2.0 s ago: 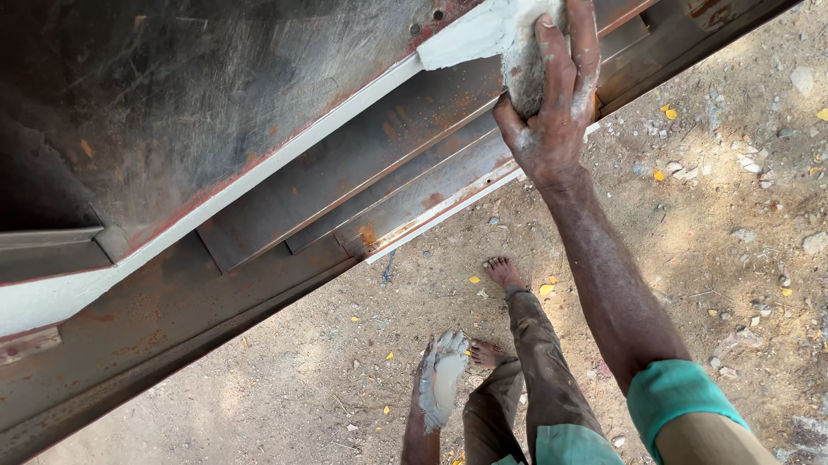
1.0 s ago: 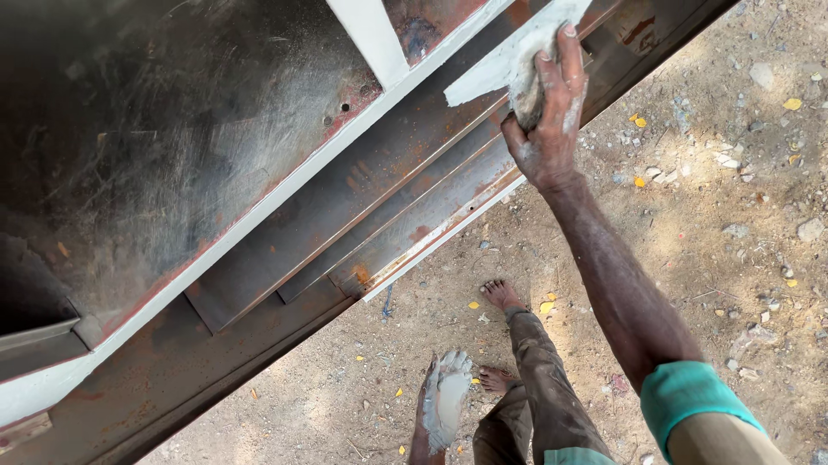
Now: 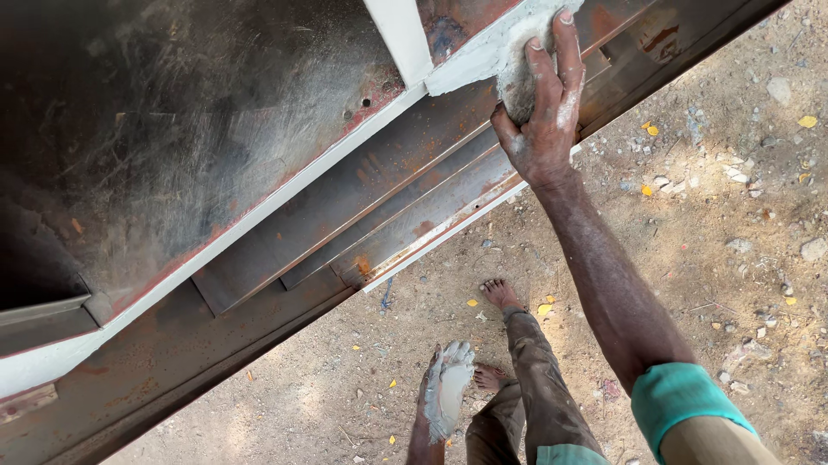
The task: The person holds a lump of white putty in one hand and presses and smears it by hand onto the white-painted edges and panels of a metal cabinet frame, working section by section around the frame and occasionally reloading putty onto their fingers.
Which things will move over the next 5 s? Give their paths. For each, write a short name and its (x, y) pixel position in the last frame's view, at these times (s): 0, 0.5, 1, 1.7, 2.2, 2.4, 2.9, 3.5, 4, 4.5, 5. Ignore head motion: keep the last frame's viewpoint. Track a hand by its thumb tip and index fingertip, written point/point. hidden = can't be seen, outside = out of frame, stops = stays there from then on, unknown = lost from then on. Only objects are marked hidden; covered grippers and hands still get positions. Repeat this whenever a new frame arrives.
putty-coated wide scraper: (515, 54) (545, 263) (540, 304) outside (490, 143) (573, 204) (574, 168) (260, 329) (222, 306) (450, 148) (631, 288)
lump of white putty: (452, 391) (435, 304) (455, 335) (509, 363) (494, 358) (474, 339) (443, 356) (478, 445) outside (449, 418) (491, 335)
left hand: (435, 350)/(456, 342) (381, 287)/(427, 241) (374, 340)/(414, 270) (453, 364)/(468, 317) (431, 367)/(439, 309) (399, 356)/(419, 285) (370, 383)/(391, 303) (424, 459)/(433, 400) outside/(404, 420) (387, 419)/(409, 362) (403, 317)/(461, 251)
right hand: (512, 103)/(536, 56) (580, 289)/(525, 254) (578, 368)/(544, 302) (729, 45)/outside (572, 172)/(497, 135) (640, 253)/(548, 195) (646, 213)/(594, 162) (336, 321)/(256, 329) (305, 303)/(228, 307) (496, 184)/(455, 152) (685, 293)/(612, 275)

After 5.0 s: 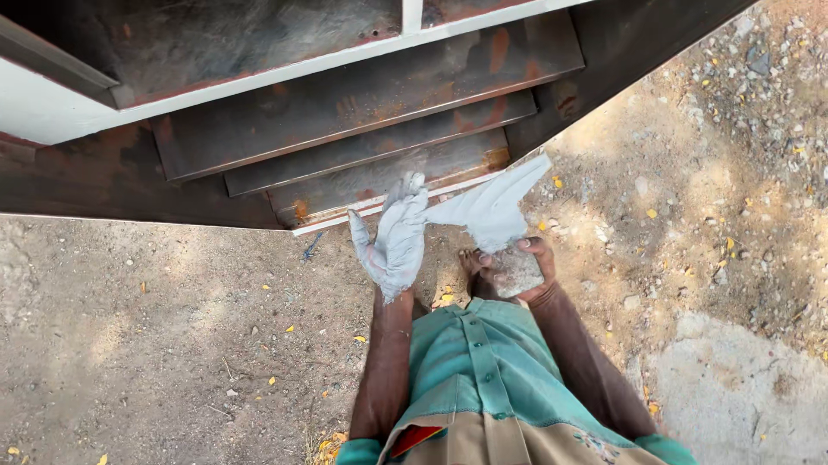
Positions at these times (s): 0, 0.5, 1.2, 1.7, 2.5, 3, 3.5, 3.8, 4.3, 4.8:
putty-coated wide scraper: (498, 230) (469, 250) (516, 73) (521, 76) (547, 79) (537, 62) (546, 46) (537, 63) (528, 55) (524, 140)
lump of white putty: (402, 239) (459, 181) (375, 335) (384, 323) (387, 318) (390, 321) (394, 317) (392, 317) (392, 316) (407, 226)
left hand: (344, 209)/(401, 174) (426, 127)/(490, 139) (360, 299)/(383, 294) (370, 287)/(393, 283) (374, 282)/(396, 281) (376, 285)/(398, 284) (380, 283)/(404, 282) (379, 281)/(401, 279) (379, 281)/(402, 280) (388, 191)/(410, 185)
right hand: (525, 238)/(490, 220) (487, 287)/(466, 247) (506, 113)/(538, 71) (507, 113)/(538, 74) (521, 109)/(560, 75) (522, 88)/(554, 55) (530, 81)/(565, 44) (522, 93)/(553, 60) (510, 88)/(545, 53) (528, 164)/(530, 139)

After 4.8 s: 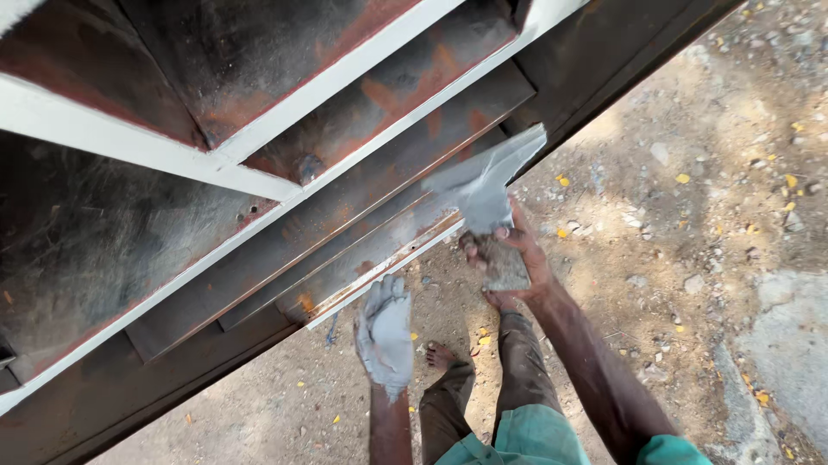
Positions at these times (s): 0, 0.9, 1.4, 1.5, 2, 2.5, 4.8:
putty-coated wide scraper: (486, 207) (462, 262) (431, 383) (409, 397) outside outside outside
lump of white putty: (391, 338) (405, 288) (378, 367) (376, 411) outside outside (81, 459)
left hand: (357, 308)/(382, 288) (322, 290)/(398, 218) (365, 379)/(360, 290) (277, 432)/(274, 329) outside outside/(209, 445) outside
right hand: (499, 236)/(495, 199) (492, 303)/(463, 240) (470, 333)/(429, 390) (448, 351)/(422, 420) outside outside outside

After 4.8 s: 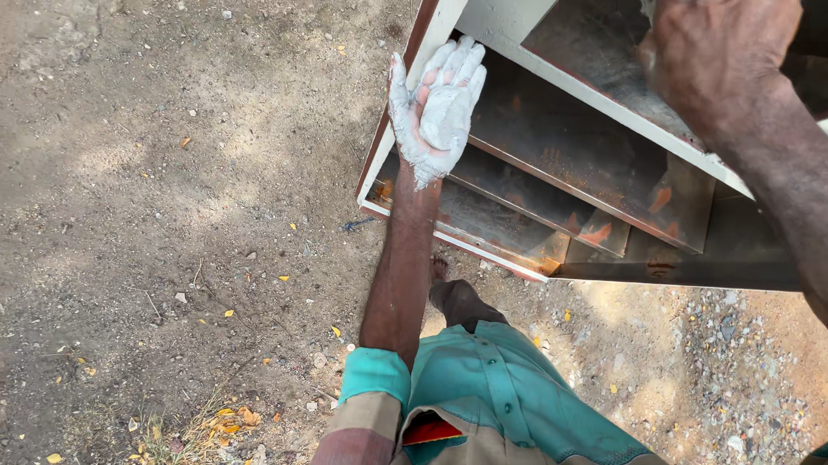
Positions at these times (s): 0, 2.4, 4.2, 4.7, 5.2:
lump of white putty: (446, 116) (459, 114) (377, 318) (375, 324) (374, 307)
left hand: (394, 65)/(452, 42) (400, 89)/(442, 66) (345, 289)/(374, 268) (341, 295)/(370, 275) (343, 278)/(369, 255)
right hand: (670, 78)/(702, 1) (608, 94)/(628, 33) unknown

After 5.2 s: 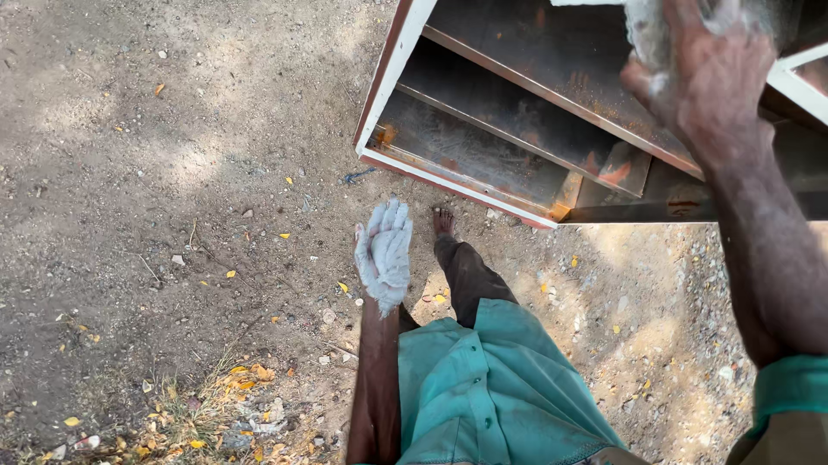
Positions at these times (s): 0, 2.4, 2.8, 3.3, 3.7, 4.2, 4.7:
putty-coated wide scraper: hidden outside outside outside outside (822, 245) (587, 224)
lump of white putty: (389, 256) (423, 257) (462, 240) (533, 249) (560, 259) (668, 240) (515, 227)
left hand: (354, 226)/(380, 200) (395, 214)/(431, 202) (438, 198)/(474, 188) (515, 205)/(547, 198) (547, 220)/(575, 211) (644, 192)/(706, 182) (469, 205)/(511, 165)

